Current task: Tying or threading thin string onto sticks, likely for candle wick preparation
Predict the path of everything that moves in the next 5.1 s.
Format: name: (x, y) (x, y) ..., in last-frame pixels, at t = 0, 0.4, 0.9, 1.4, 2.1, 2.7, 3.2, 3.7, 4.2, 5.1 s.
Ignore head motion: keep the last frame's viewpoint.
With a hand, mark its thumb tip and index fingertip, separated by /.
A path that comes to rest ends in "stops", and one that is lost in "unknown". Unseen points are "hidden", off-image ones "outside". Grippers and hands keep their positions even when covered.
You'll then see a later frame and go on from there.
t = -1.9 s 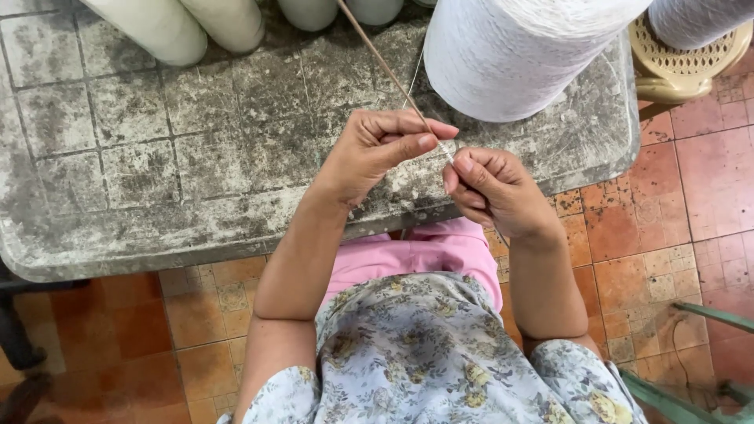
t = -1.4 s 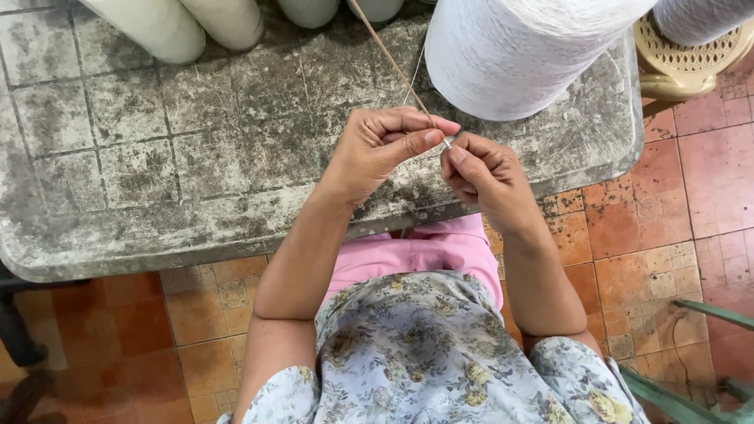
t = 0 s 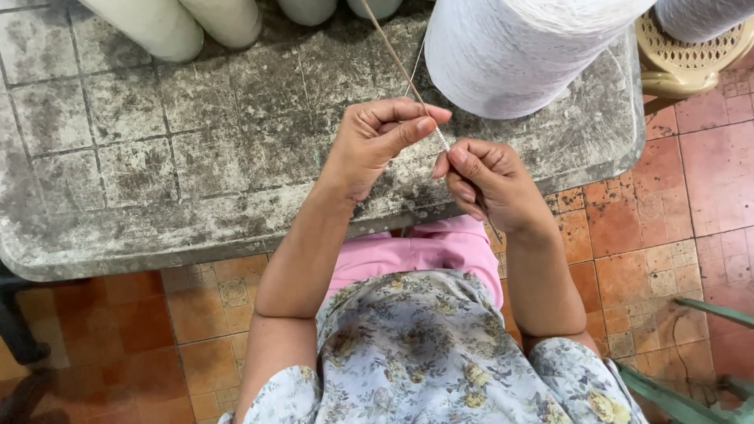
thin wooden stick: (430, 118) (434, 119) (441, 108) (442, 91) (442, 77) (441, 89) (439, 93) (438, 97) stops
white string: (409, 90) (415, 129) (415, 91) (411, 74) (444, 101) (447, 109) (409, 73) stops
left hand: (442, 114)/(447, 103) (445, 133)/(434, 131) (450, 118)/(450, 107) (455, 104)/(455, 92) (449, 79)/(454, 73) (451, 103)/(456, 87) (453, 112)/(455, 99) (449, 111)/(453, 99) (451, 107)/(455, 95) (452, 105)/(456, 93)
right hand: (455, 147)/(441, 170) (441, 153)/(449, 142) (452, 136)/(454, 131) (454, 117)/(452, 124) (464, 98)/(447, 110) (460, 117)/(443, 123) (461, 117)/(448, 124) (468, 126)/(448, 151) (462, 127)/(448, 138) (459, 126)/(451, 142)

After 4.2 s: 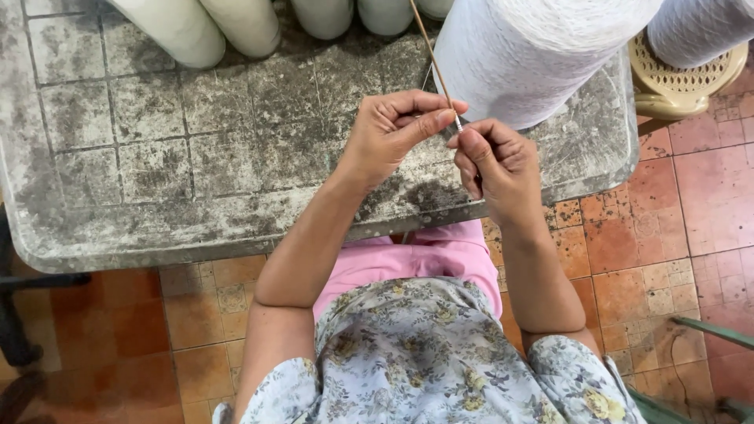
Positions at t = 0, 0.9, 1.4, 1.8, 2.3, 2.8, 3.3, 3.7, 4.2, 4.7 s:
thin wooden stick: (450, 104) (450, 104) (448, 110) (465, 116) (455, 113) (461, 107) (448, 112) (453, 112) (467, 113) (461, 114)
white string: (426, 81) (423, 81) (457, 127) (475, 140) (450, 150) (467, 131) (452, 138) (446, 149) (445, 120) (473, 134)
left hand: (462, 109)/(465, 99) (463, 108)/(466, 98) (459, 115)/(463, 105) (475, 129)/(477, 116) (463, 126)/(464, 115) (470, 116)/(473, 104) (460, 113)/(465, 103) (466, 120)/(467, 108) (480, 123)/(476, 115) (479, 125)/(486, 116)
right hand: (470, 131)/(456, 141) (467, 129)/(459, 145) (475, 128)/(455, 152) (485, 128)/(472, 140) (473, 134)/(459, 149) (480, 129)/(466, 145) (466, 135)/(452, 145) (477, 134)/(464, 157) (487, 136)/(469, 147) (486, 138)/(472, 162)

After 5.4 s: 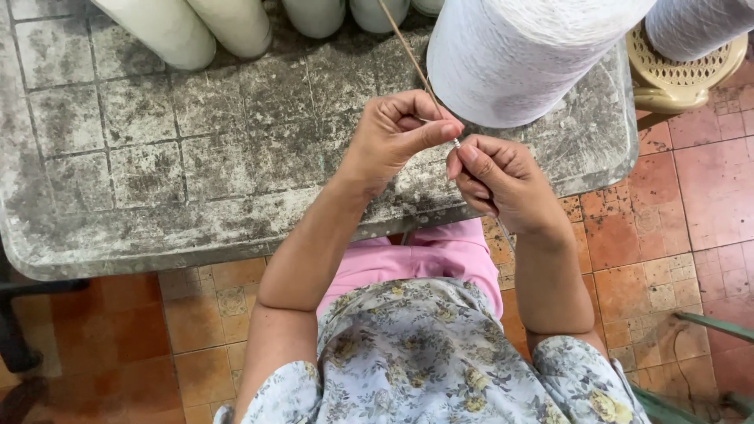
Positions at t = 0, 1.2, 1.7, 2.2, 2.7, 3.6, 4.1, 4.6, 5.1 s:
white string: (429, 121) (432, 127) (427, 121) (427, 121) (424, 89) (417, 88) (417, 86) (416, 84) (422, 88)
left hand: (467, 130)/(464, 114) (454, 138)/(456, 97) (455, 144)/(446, 122) (469, 133)/(456, 124) (462, 121)/(463, 109) (449, 119)/(451, 107) (446, 112)/(454, 101) (450, 113)/(456, 102) (449, 124)/(452, 109)
right hand: (466, 144)/(455, 173) (474, 150)/(464, 183) (470, 151)/(461, 186) (460, 146)/(457, 149) (475, 136)/(456, 149) (467, 131)/(451, 143) (467, 128)/(450, 140) (468, 129)/(449, 144) (462, 135)/(445, 150)

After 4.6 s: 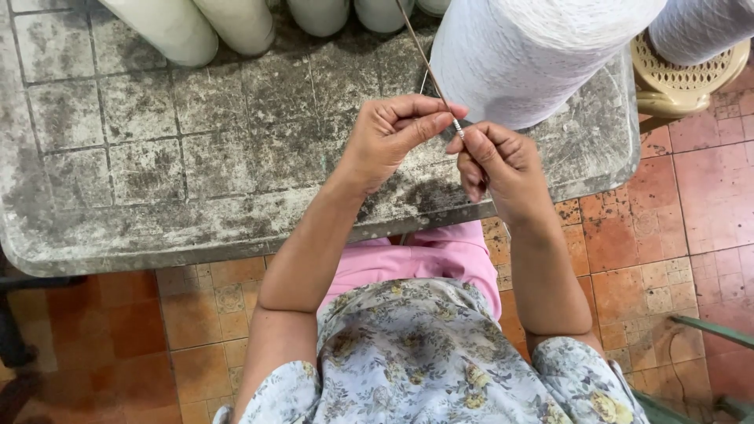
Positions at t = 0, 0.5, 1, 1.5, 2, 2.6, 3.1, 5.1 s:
white string: (423, 86) (428, 90) (428, 125) (432, 91) (430, 90) (426, 88) (429, 88) (447, 115)
left hand: (457, 116)/(463, 104) (456, 127)/(459, 111) (464, 138)/(455, 122) (464, 129)/(479, 113) (462, 132)/(460, 125) (458, 127)/(459, 122) (456, 131)/(464, 126) (428, 88)/(424, 118)
right hand: (474, 131)/(454, 147) (468, 138)/(450, 152) (461, 145)/(449, 156) (478, 142)/(456, 163) (466, 141)/(449, 161) (457, 134)/(450, 149) (474, 139)/(466, 170) outside

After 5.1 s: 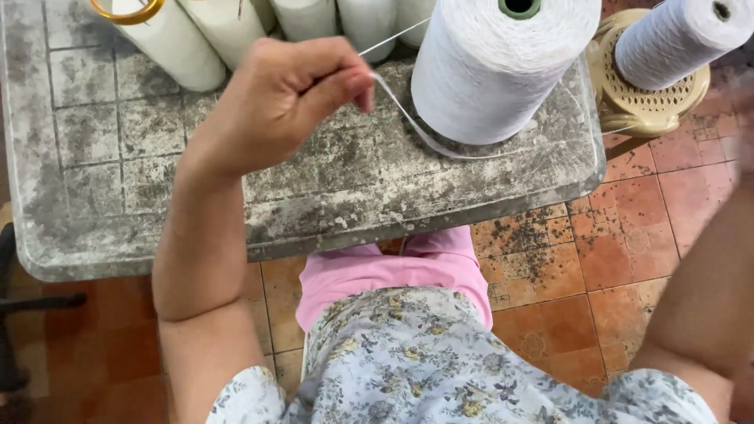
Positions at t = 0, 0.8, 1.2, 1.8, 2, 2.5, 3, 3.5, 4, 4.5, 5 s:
thin wooden stick: hidden (656, 79) (501, 124) (428, 110) (423, 116) (423, 119) (418, 129) (409, 124) stops
white string: (412, 122) (303, 110) (307, 198) (238, 156) (239, 153) (243, 150) (246, 151) stops
left hand: (371, 85)/(376, 112) (97, 31)/(132, 69) (232, 23)/(256, 35) (429, 141)/(432, 88) (413, 131)/(423, 120) (410, 134)/(416, 119) (406, 142)/(415, 135) (406, 143)/(410, 126) (409, 134)/(410, 123) stops
right hand: outside/(721, 56) (637, 19)/(638, 84) (525, 140)/(522, 149) (431, 117)/(435, 126) (427, 137)/(438, 128) (426, 136)/(436, 134) (424, 138)/(436, 141) (424, 140)/(422, 144) (412, 142)/(417, 145) (416, 146)/(421, 150) (422, 143)/(425, 146)

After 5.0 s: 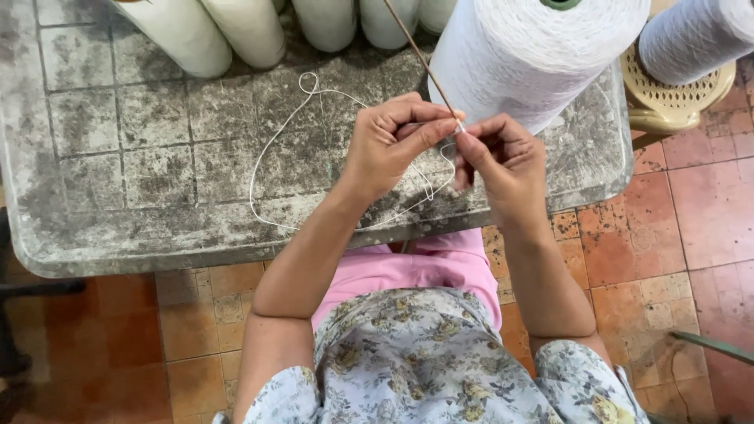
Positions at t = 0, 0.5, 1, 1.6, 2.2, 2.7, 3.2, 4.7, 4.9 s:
thin wooden stick: (451, 111) (458, 100) (456, 106) (449, 111) (473, 83) (465, 98) (432, 110) (438, 106) (439, 107)
white string: (272, 138) (278, 136) (280, 134) (278, 131) (285, 132) (289, 131) (274, 138) stops
left hand: (459, 126)/(460, 113) (464, 116)/(465, 104) (467, 118)/(467, 106) (458, 121)/(457, 110) (472, 98)/(478, 85) (460, 109)/(470, 96) (435, 120)/(430, 116) (436, 117)/(443, 109) (437, 121)/(446, 109)
right hand: (460, 137)/(463, 140) (468, 123)/(467, 126) (471, 129)/(468, 134) (466, 129)/(457, 145) (480, 110)/(474, 117) (483, 117)/(465, 139) (449, 130)/(434, 144) (458, 129)/(451, 132) (457, 131)/(448, 151)

